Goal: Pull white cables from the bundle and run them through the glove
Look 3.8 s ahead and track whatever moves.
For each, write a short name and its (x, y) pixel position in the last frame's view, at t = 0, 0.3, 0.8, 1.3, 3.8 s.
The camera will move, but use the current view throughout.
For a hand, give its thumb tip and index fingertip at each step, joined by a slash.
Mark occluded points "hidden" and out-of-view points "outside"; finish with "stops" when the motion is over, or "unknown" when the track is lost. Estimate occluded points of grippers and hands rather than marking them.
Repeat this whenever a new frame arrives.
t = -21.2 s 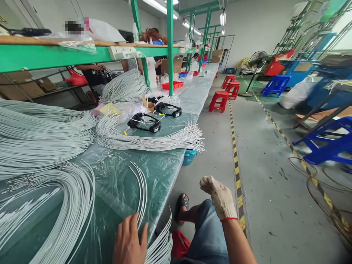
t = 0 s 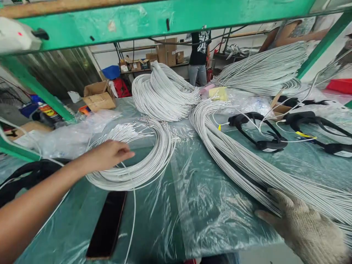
bundle of white cables: (242, 178) (240, 205) stops
white cable: (134, 192) (130, 230) (128, 236) (83, 252) (72, 182)
left hand: (135, 155)/(124, 162) (134, 226)/(122, 239) (138, 220)/(132, 236) (99, 234)/(96, 252) (80, 182)/(78, 182)
right hand: (259, 203)/(271, 192) (204, 218)/(207, 204) (194, 222)/(196, 210) (196, 222)/(197, 211) (194, 214)/(194, 206)

